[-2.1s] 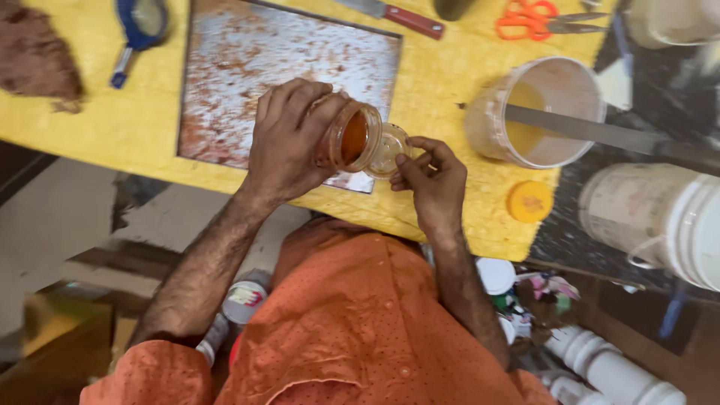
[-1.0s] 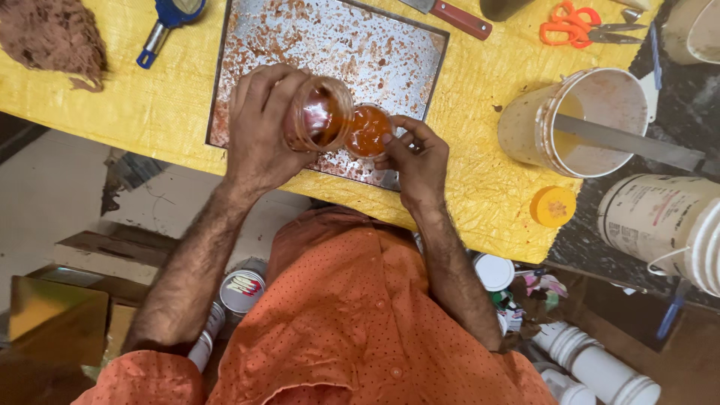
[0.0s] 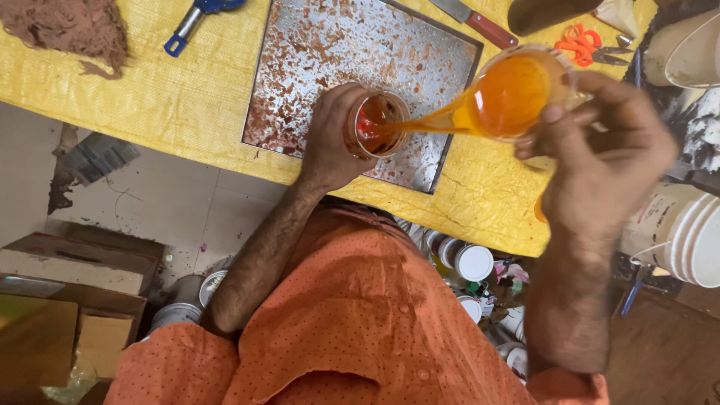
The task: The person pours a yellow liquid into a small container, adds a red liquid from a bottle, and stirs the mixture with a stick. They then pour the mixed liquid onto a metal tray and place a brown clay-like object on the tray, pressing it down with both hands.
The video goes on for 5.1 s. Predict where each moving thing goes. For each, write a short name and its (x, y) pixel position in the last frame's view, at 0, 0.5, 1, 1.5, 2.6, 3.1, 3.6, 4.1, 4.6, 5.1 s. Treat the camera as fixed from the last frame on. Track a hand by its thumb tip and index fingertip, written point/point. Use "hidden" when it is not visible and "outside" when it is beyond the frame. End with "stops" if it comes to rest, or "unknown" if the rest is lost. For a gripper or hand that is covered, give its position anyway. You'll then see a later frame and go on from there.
clear plastic jar of orange syrup: (372, 126) (370, 127) (376, 126) (383, 116) (383, 90) (375, 86) (364, 100) (361, 106) (389, 94) (374, 67)
small clear plastic cup: (518, 94) (611, 44) (637, 29) (464, 84) (424, 117) (439, 112) (458, 70) (531, 43) (467, 76) (417, 106)
left hand: (383, 155)/(366, 89) (383, 157)/(361, 92) (390, 163)/(368, 91) (389, 147)/(377, 79) (383, 120)/(414, 61) (389, 127)/(373, 51) (374, 132)/(359, 63) (369, 139)/(356, 68) (391, 123)/(385, 56) (393, 107)/(409, 42)
right hand: (561, 99)/(566, 80) (650, 102)/(646, 89) (618, 127)/(629, 112) (473, 105)/(487, 98) (438, 124)/(440, 109) (461, 121)/(463, 102) (486, 85)/(498, 58) (574, 70)/(593, 48) (468, 96)/(479, 90) (428, 117)/(435, 98)

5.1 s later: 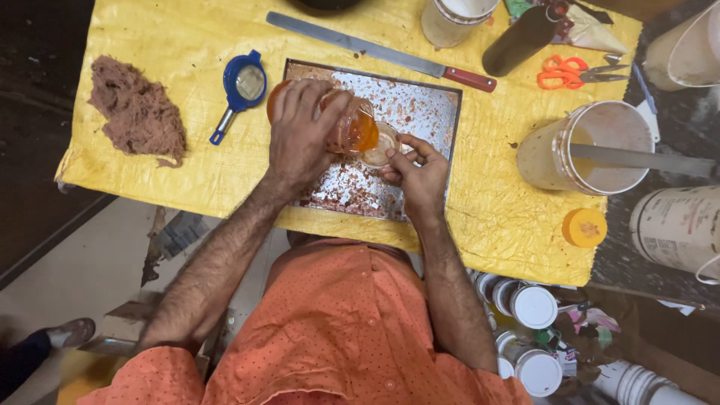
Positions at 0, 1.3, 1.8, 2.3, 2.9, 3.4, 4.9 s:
clear plastic jar of orange syrup: (326, 117) (329, 134) (334, 137) (330, 136) (332, 116) (324, 117) (331, 110)
small clear plastic cup: (380, 145) (378, 127) (423, 48) (325, 131) (380, 142) (378, 143) (399, 125)
left hand: (354, 148)/(349, 92) (345, 160)/(318, 104) (350, 164)/(319, 109) (351, 163)/(320, 105) (360, 146)/(344, 91) (347, 142)/(347, 93) (344, 138)/(316, 80)
right hand: (391, 153)/(398, 136) (399, 132)/(406, 109) (452, 55)/(453, 25) (344, 141)/(341, 139) (391, 149)/(396, 133) (392, 147)/(395, 130) (412, 129)/(410, 119)

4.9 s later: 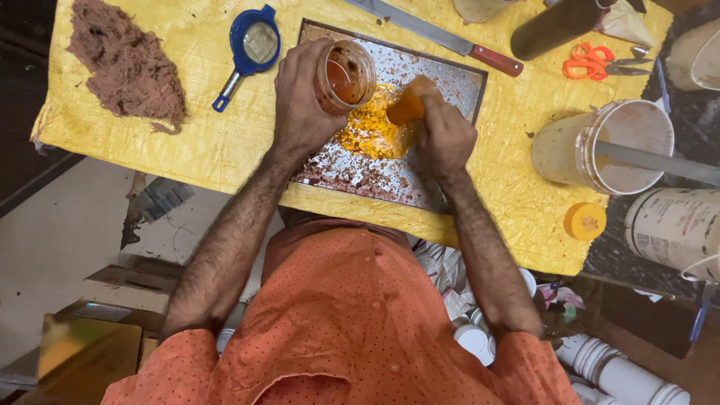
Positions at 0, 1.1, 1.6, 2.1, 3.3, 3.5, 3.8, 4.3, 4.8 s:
clear plastic jar of orange syrup: (340, 79) (307, 85) (306, 86) (327, 92) (319, 88) (313, 84) (313, 82) (328, 88) (324, 84)
small clear plastic cup: (412, 101) (390, 120) (390, 123) (393, 121) (392, 126) (390, 124) (391, 124) (392, 126) (397, 126)
left hand: (352, 111)/(326, 42) (349, 106)/(367, 66) (344, 98)/(367, 66) (362, 113)/(354, 55) (350, 99)/(375, 74) (346, 90)/(375, 71) (348, 94)/(374, 70) (366, 119)/(363, 59) (357, 124)/(333, 49)
right hand: (425, 107)/(425, 96) (403, 129)/(406, 113) (402, 131)/(404, 115) (407, 129)/(409, 113) (403, 132)/(406, 116) (403, 133)/(407, 117) (403, 133)/(406, 117) (404, 133)/(407, 117) (410, 133)/(415, 117)

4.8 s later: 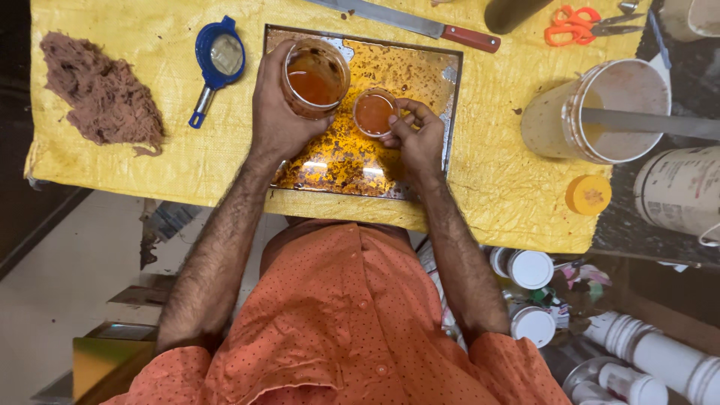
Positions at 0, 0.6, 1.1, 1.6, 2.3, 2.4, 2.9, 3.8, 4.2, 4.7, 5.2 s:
clear plastic jar of orange syrup: (312, 79) (326, 96) (367, 102) (311, 86) (187, 1) (188, 2) outside outside hidden hidden hidden
small clear plastic cup: (376, 114) (451, 76) (384, 87) (362, 92) (532, 152) stops
round brown clay-like cake: hidden hidden hidden hidden outside outside outside outside (302, 101) (290, 87) (319, 130)
left hand: (331, 118)/(293, 43) (319, 131)/(268, 58) (296, 134)/(261, 57) (303, 127)/(274, 53) (252, 13)/outside (251, 5)/outside (221, 107)/(172, 97) (232, 129)/(213, 105) (292, 122)/(272, 99) (301, 110)/(269, 77) (304, 136)/(274, 103)
right hand: (391, 119)/(395, 102) (442, 91)/(451, 86) (320, 109)/(316, 112) (353, 108)/(366, 105) (581, 155)/(602, 157) (579, 123)/(592, 117) outside (315, 6)/outside (328, 125)/(339, 85) (324, 64)/(309, 65) (323, 94)/(314, 96)

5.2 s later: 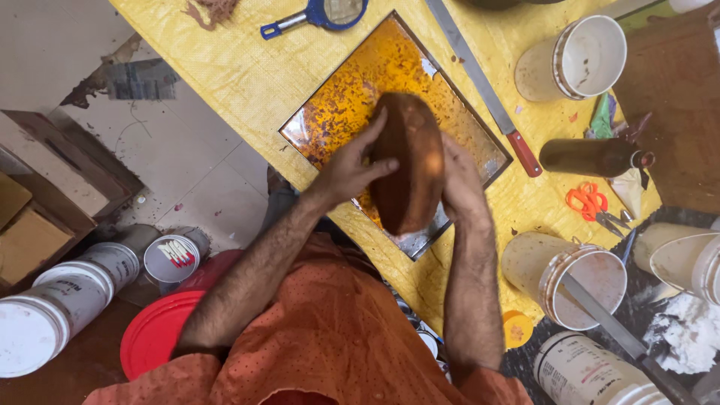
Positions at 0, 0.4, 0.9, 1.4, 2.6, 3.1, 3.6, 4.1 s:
round brown clay-like cake: (406, 163) (409, 133) (405, 105) (411, 150) (410, 105) (416, 123) (406, 152) (414, 92)
left hand: (397, 163)/(385, 109) (394, 152)/(385, 90) (394, 130)/(387, 73) (398, 174)/(392, 117) (394, 130)/(397, 77) (402, 149)/(394, 92) (383, 155)/(378, 116) (401, 127)/(399, 58)
right hand: (431, 138)/(418, 129) (440, 126)/(435, 106) (424, 115)/(420, 93) (432, 155)/(422, 140) (439, 112)/(434, 90) (434, 135)/(425, 121) (440, 162)/(438, 138) (438, 111)/(439, 83)

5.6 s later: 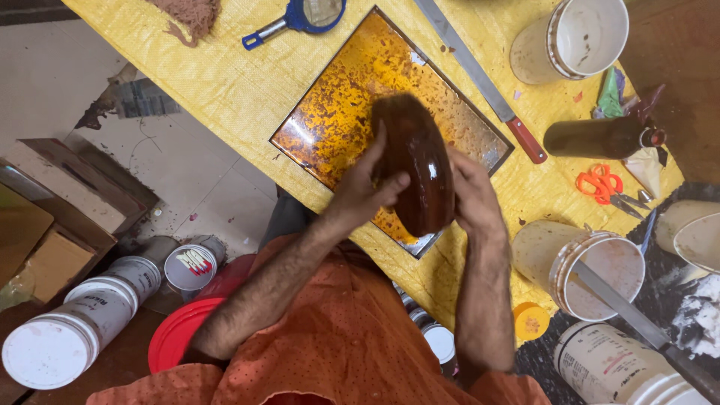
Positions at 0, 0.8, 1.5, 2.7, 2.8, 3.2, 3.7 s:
round brown clay-like cake: (414, 164) (407, 189) (414, 198) (388, 148) (389, 148) (385, 147) (380, 144)
left hand: (407, 175)/(381, 123) (403, 197)/(367, 145) (414, 232)/(383, 177) (351, 133)/(344, 117) (356, 137)/(342, 115) (353, 163)/(334, 125) (346, 157)/(334, 126)
right hand: (440, 161)/(426, 144) (423, 166)/(407, 152) (440, 198)/(429, 179) (430, 153)/(437, 143) (429, 154)/(439, 145) (436, 142)/(442, 141) (424, 126)/(437, 129)

